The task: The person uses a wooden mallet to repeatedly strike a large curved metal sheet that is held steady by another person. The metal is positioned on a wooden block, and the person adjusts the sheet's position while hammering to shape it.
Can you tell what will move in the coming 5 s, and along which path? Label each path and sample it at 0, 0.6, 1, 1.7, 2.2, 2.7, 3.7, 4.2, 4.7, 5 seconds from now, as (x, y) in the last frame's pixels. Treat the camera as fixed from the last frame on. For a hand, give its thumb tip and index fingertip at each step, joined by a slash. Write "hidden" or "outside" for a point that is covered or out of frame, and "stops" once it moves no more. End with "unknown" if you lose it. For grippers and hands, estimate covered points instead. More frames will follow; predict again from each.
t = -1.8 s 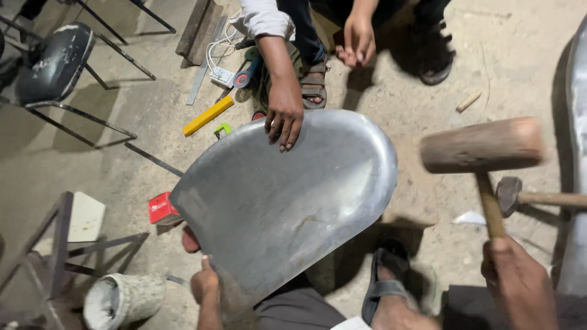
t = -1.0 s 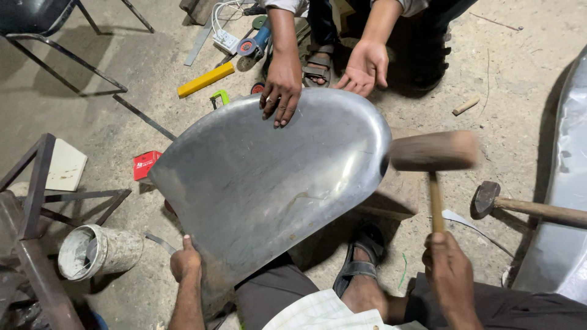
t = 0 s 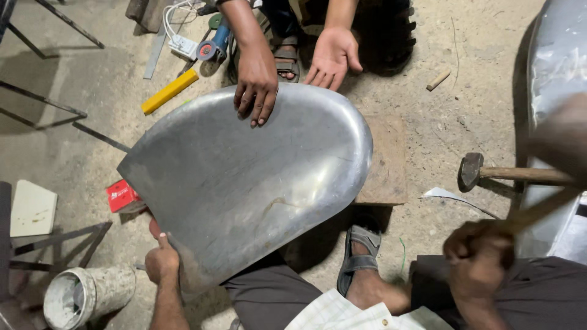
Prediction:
curved metal sheet: (243, 174) (258, 174) (252, 175) (252, 177) (258, 169) (253, 168) (250, 164) (241, 160) (251, 157) (250, 156)
wooden mallet: (561, 170) (487, 110) (433, 98) (486, 123) (422, 128) (437, 147) (478, 101) (494, 69) (526, 58) (436, 97)
left hand: (162, 231)/(163, 256) (161, 233)/(162, 254) (154, 232)/(155, 253) (156, 231)/(155, 253) (164, 215)/(162, 230) (295, 239)/(294, 188) (306, 230)/(325, 201) (308, 226)/(326, 199) stops
right hand: (508, 235)/(471, 235) (500, 216)/(491, 228) (482, 196)/(502, 211) (484, 201)/(497, 204) (498, 208)/(515, 219) (451, 232)/(456, 244) (534, 217)/(526, 227) (542, 200)/(539, 217) (551, 193)/(542, 205) (513, 186)/(532, 203)

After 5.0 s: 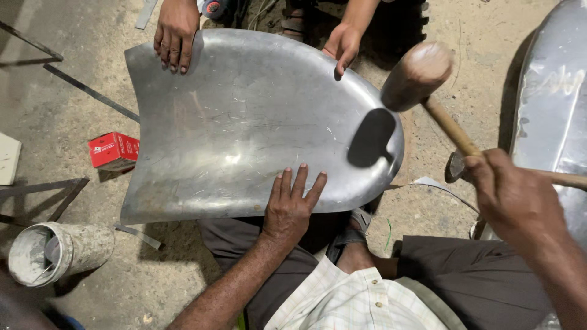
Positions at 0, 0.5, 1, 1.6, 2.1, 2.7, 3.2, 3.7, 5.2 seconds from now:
curved metal sheet: (260, 126) (261, 124) (265, 126) (273, 127) (272, 125) (273, 127) (280, 124) stops
wooden mallet: (428, 93) (489, 64) (485, 92) (400, 81) (504, 113) (419, 96) (433, 145) (478, 127) (420, 152)
left hand: (301, 193)/(322, 171) (304, 187)/(321, 170) (304, 185)/(319, 165) (303, 182)/(318, 164) (301, 182)/(317, 164) (294, 182)/(309, 165) (300, 199)/(333, 187) (294, 195)/(328, 182) (281, 198)/(316, 186)
right hand: (477, 170)/(487, 185) (495, 169)/(494, 182) (485, 165)/(491, 166) (456, 159)/(475, 168) (488, 170)/(494, 175) (471, 178)/(486, 184) (450, 206)/(445, 223) (479, 222)/(464, 232) (456, 205)/(443, 208)

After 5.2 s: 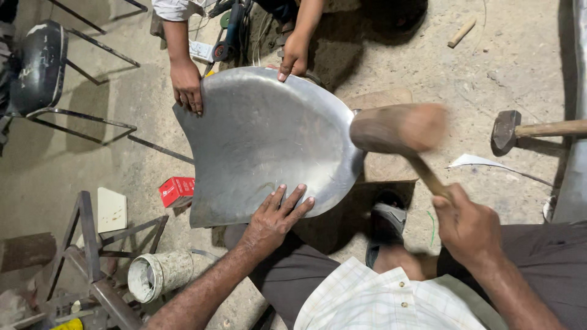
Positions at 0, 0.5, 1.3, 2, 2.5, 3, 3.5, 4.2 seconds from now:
curved metal sheet: (269, 147) (262, 145) (260, 144) (246, 139) (258, 123) (263, 107) (254, 98) (271, 103)
wooden mallet: (408, 144) (478, 63) (379, 78) (405, 96) (389, 117) (410, 106) (422, 135) (574, 246)
left hand: (286, 214)/(312, 199) (294, 208)/(316, 192) (270, 207)/(254, 189) (181, 190)/(189, 189) (222, 171)/(231, 164) (217, 156)/(222, 158) (208, 148)/(217, 151) (222, 156)/(231, 159)
right hand: (457, 195)/(450, 199) (500, 165)/(483, 190) (382, 167)/(402, 165) (367, 146)/(377, 152) (357, 167)/(373, 174) (409, 163)/(408, 181) (436, 202)/(429, 215) (511, 227)/(487, 208)

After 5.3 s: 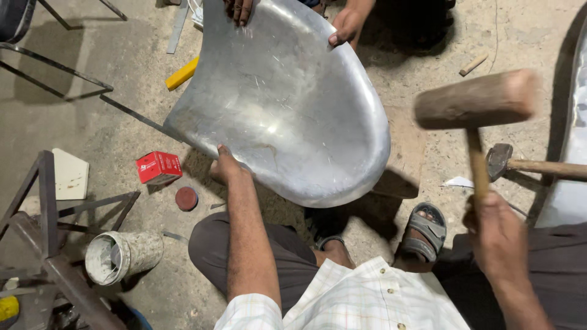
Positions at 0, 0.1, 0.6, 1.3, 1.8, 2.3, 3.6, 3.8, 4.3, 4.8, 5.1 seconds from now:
wooden mallet: (475, 119) (547, 122) (549, 262) (477, 161) (491, 153) (509, 142) (451, 121) (566, 179) (522, 176) (417, 129) (544, 161)
right hand: (487, 206)/(470, 219) (514, 220)/(491, 229) (487, 246)/(467, 248) (455, 226)/(432, 233) (559, 225)/(541, 235) (472, 199)/(485, 196) (475, 205)/(455, 221) (510, 211)/(485, 218) (476, 200)/(456, 208) (467, 189)/(458, 201) (497, 202)/(481, 210)

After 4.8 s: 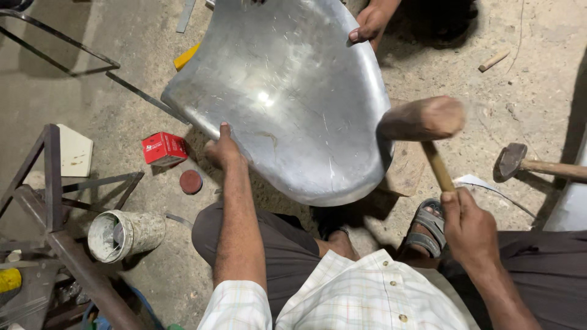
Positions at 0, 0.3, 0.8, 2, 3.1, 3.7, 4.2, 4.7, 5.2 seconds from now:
curved metal sheet: (283, 99) (287, 101) (286, 97) (282, 95) (287, 95) (283, 103) (280, 113) (299, 102) (300, 102)
wooden mallet: (427, 136) (551, 179) (437, 134) (433, 123) (470, 81) (489, 135) (510, 147) stops
square wooden block: (404, 160) (404, 160) (404, 160) (404, 160) (404, 160) (404, 160) (415, 124) (431, 127) (431, 127)
left hand: (225, 124)/(225, 132) (227, 126)/(229, 135) (225, 127)/(229, 135) (220, 125)/(223, 138) (218, 121)/(220, 125) (217, 120)/(218, 125) (217, 129)/(216, 132) (230, 122)/(228, 127) (239, 124)/(236, 117)
right hand: (471, 200)/(460, 210) (500, 216)/(482, 222) (484, 204)/(478, 211) (466, 183)/(470, 199) (397, 151)/(414, 152) (447, 172)/(473, 168) (413, 141)/(427, 136) (394, 155)/(378, 166) (473, 160)/(490, 165)

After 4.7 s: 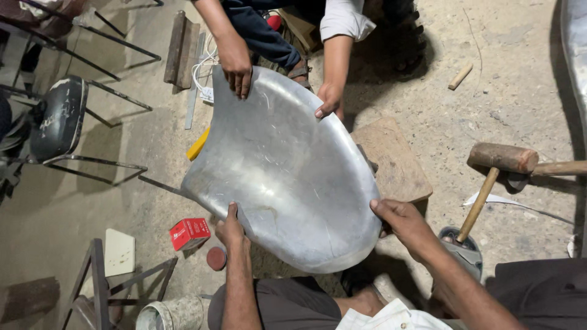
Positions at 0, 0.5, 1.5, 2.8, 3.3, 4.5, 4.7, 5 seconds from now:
curved metal sheet: (284, 172) (288, 169) (274, 165) (277, 166) (278, 163) (283, 158) (288, 157) (289, 161)
wooden mallet: (496, 171) (497, 169) (408, 144) (429, 135) (386, 181) (450, 130) (413, 171) (480, 180)
left hand: (232, 203)/(233, 206) (239, 204)/(236, 198) (236, 203)/(221, 194) (236, 201)/(223, 194) (232, 203)/(224, 194) (227, 205)/(230, 199) (230, 204)/(236, 200) (230, 205)/(239, 202)
right hand: (381, 201)/(372, 213) (467, 183)/(490, 183) (477, 228)/(491, 232) (451, 216)/(475, 215) (453, 242)/(481, 244) (487, 236)/(493, 249) (475, 234)/(489, 246) (466, 234)/(476, 238)

